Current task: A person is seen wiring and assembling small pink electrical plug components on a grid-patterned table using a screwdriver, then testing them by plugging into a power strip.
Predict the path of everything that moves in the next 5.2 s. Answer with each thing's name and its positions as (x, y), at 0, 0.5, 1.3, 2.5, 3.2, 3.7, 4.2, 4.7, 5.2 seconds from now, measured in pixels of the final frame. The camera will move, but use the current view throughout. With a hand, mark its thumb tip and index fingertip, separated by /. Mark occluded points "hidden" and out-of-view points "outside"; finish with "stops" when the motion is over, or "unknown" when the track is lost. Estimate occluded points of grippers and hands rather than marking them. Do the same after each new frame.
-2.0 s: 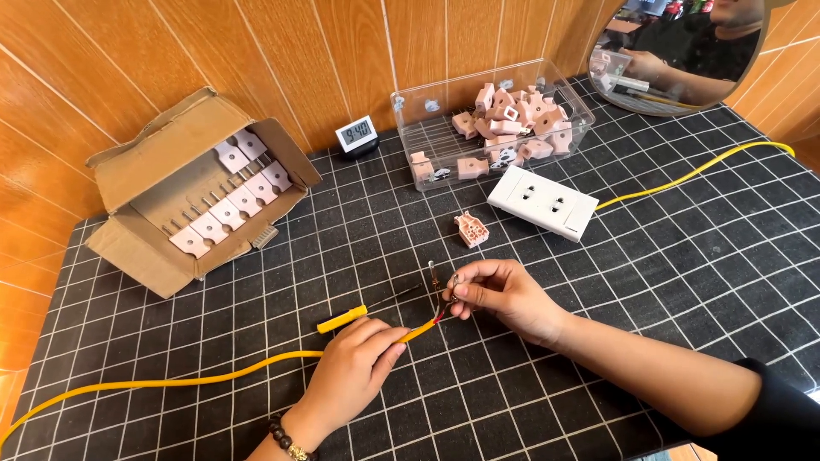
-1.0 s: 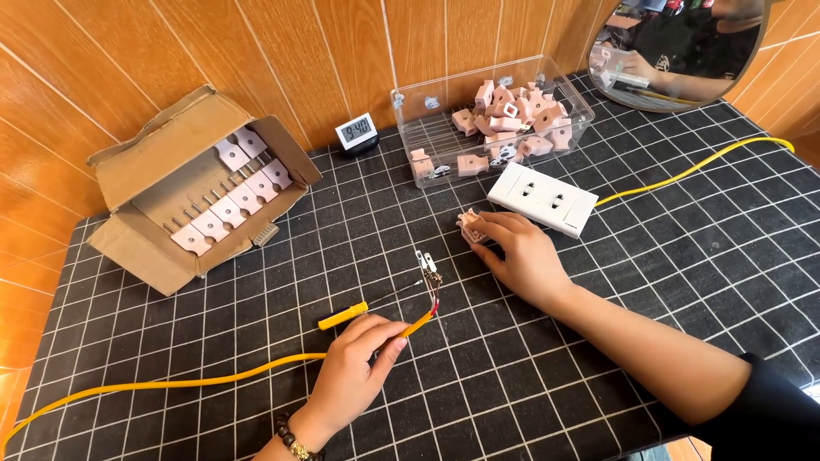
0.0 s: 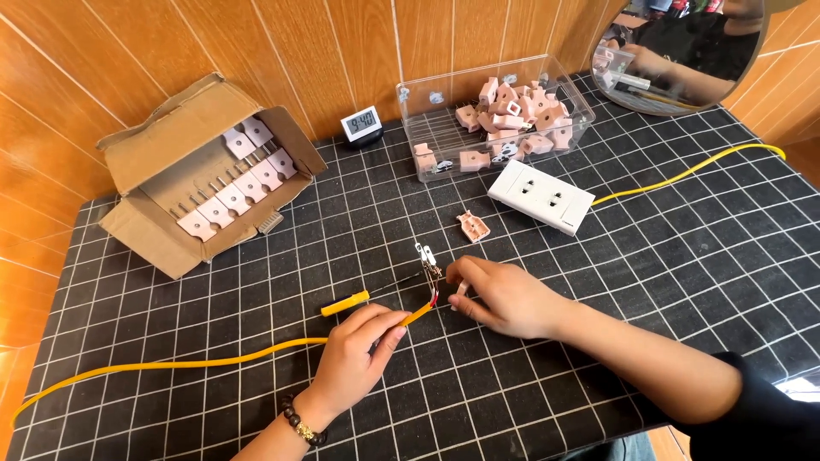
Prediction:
yellow cable with metal prongs: (292, 342) (290, 344) (299, 350) (303, 352) (295, 369) (290, 391) (323, 373) (345, 377) (339, 377)
pink plug shell half with screw: (460, 289) (454, 275) (456, 275) (456, 281) (441, 315) (438, 343) (440, 316) stops
left hand: (403, 331)/(410, 315) (401, 331)/(408, 315) (402, 335)/(423, 310) (410, 341)/(432, 315) (412, 331)/(410, 314) (424, 343)/(427, 321) (438, 256)/(447, 243) (464, 231)/(460, 233) (458, 244)/(458, 242)
right hand: (452, 301)/(453, 284) (447, 296)/(444, 288) (452, 297)/(430, 268) (451, 276)/(427, 272) (433, 316)/(417, 318) (426, 358)/(415, 357) (432, 312)/(417, 323) stops

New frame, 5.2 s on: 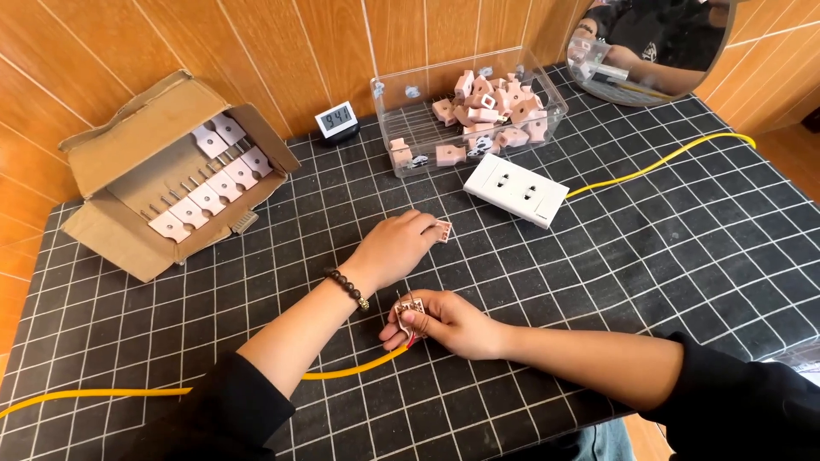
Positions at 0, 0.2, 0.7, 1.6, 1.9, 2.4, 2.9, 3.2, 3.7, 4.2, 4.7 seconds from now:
yellow cable with metal prongs: (310, 376) (306, 378) (265, 350) (274, 359) (271, 361) (272, 363) (270, 387) (270, 376) stops
pink plug shell half with screw: (410, 315) (410, 317) (427, 286) (425, 290) (425, 292) (423, 296) (414, 312) (417, 306) (416, 308) (422, 312) (419, 319)
pink plug shell half: (441, 230) (432, 240) (367, 286) (363, 287) (366, 289) (376, 301) (382, 307) (383, 300) (379, 306) (402, 318) (405, 319)
left hand: (432, 240)/(433, 237) (427, 252)/(423, 248) (377, 312)/(376, 291) (386, 320)/(386, 308) (357, 301)/(366, 293) (366, 300)/(372, 299) (377, 306)/(386, 302) (376, 311)/(370, 275) (384, 331)/(373, 290) (406, 343)/(406, 302) (406, 341)/(408, 302)
right hand: (403, 313)/(389, 323) (402, 316)/(388, 325) (420, 282)/(401, 286) (420, 285)/(404, 292) (418, 283)/(401, 292) (417, 289)/(401, 295) (408, 309)/(396, 321) (412, 299)/(395, 308) (409, 300)/(395, 312) (406, 310)/(396, 322) (405, 319)/(394, 323)

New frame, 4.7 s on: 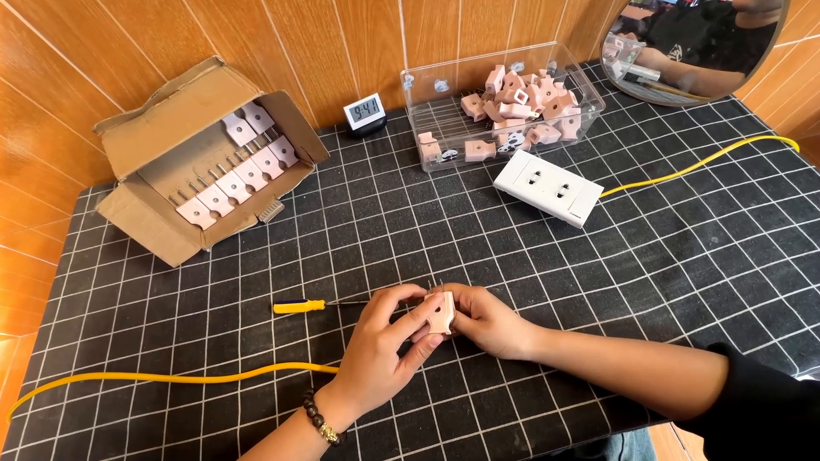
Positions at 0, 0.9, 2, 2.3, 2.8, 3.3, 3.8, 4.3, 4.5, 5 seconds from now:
yellow cable with metal prongs: (299, 365) (301, 364) (317, 327) (324, 323) (300, 330) (299, 334) (306, 330) (294, 328) stops
pink plug shell half with screw: (451, 314) (452, 307) (470, 254) (464, 259) (462, 260) (457, 266) stops
pink plug shell half: (438, 312) (441, 307) hidden hidden hidden (470, 265) (466, 267) hidden hidden hidden
yellow-handled screwdriver: (318, 305) (318, 305) (319, 301) (342, 270) (392, 302) (394, 304) (406, 309) (389, 305) stops
left hand: (439, 335)/(443, 295) (440, 333)/(447, 297) (306, 312)/(326, 277) (333, 268)/(343, 266) (388, 313)/(389, 295) (392, 313)/(390, 300) (403, 326)/(403, 306) (390, 318)/(388, 299) (382, 314)/(386, 301) (390, 317)/(389, 303)
right hand: (435, 313)/(423, 317) (431, 326)/(418, 316) (461, 258)/(450, 252) (454, 270)/(444, 255) (451, 273)/(440, 256) (448, 280)/(438, 256) (446, 282)/(437, 258) stops

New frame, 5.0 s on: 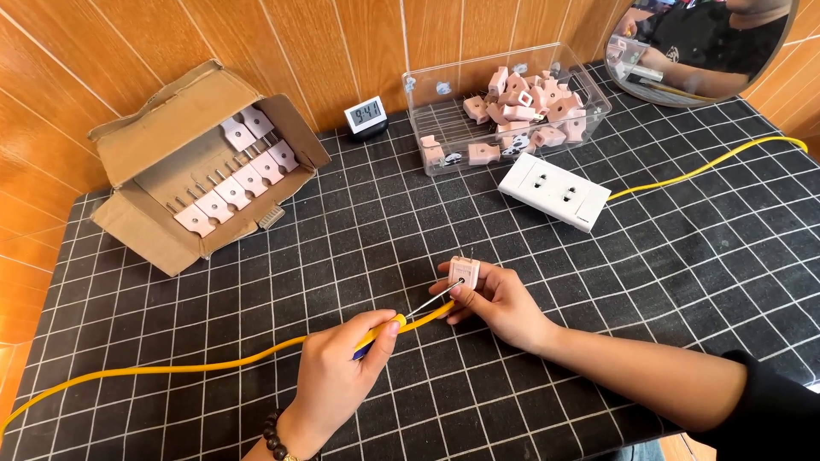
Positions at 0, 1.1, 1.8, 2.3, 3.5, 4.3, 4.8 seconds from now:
yellow-handled screwdriver: (397, 320) (400, 322) (409, 320) (405, 324) (399, 324) (384, 320) (382, 304)
left hand: (395, 329)/(394, 315) (400, 334)/(394, 316) (402, 335)/(410, 317) (404, 341)/(421, 321) (398, 337)/(394, 318) (378, 318)/(377, 334) (381, 317)/(382, 288)
right hand: (452, 288)/(438, 271) (449, 292)/(440, 270) (446, 293)/(437, 273) (447, 292)/(438, 272) (451, 288)/(437, 274) (455, 291)/(431, 282) (463, 276)/(444, 276)

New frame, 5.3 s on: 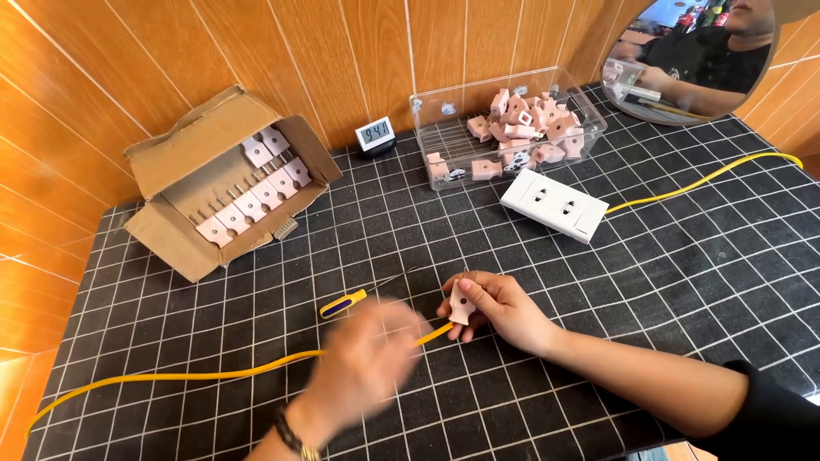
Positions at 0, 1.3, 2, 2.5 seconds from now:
yellow cable with metal prongs: (305, 355) (247, 365) (260, 394) (270, 374)
pink plug shell half with screw: (463, 301) (409, 341) (409, 337) (419, 337)
white power strip: (553, 205) (552, 206) (443, 341) (444, 338)
right hand: (462, 283)/(444, 295) (533, 238)/(579, 191) (455, 381)/(437, 303) (445, 389)/(437, 302)

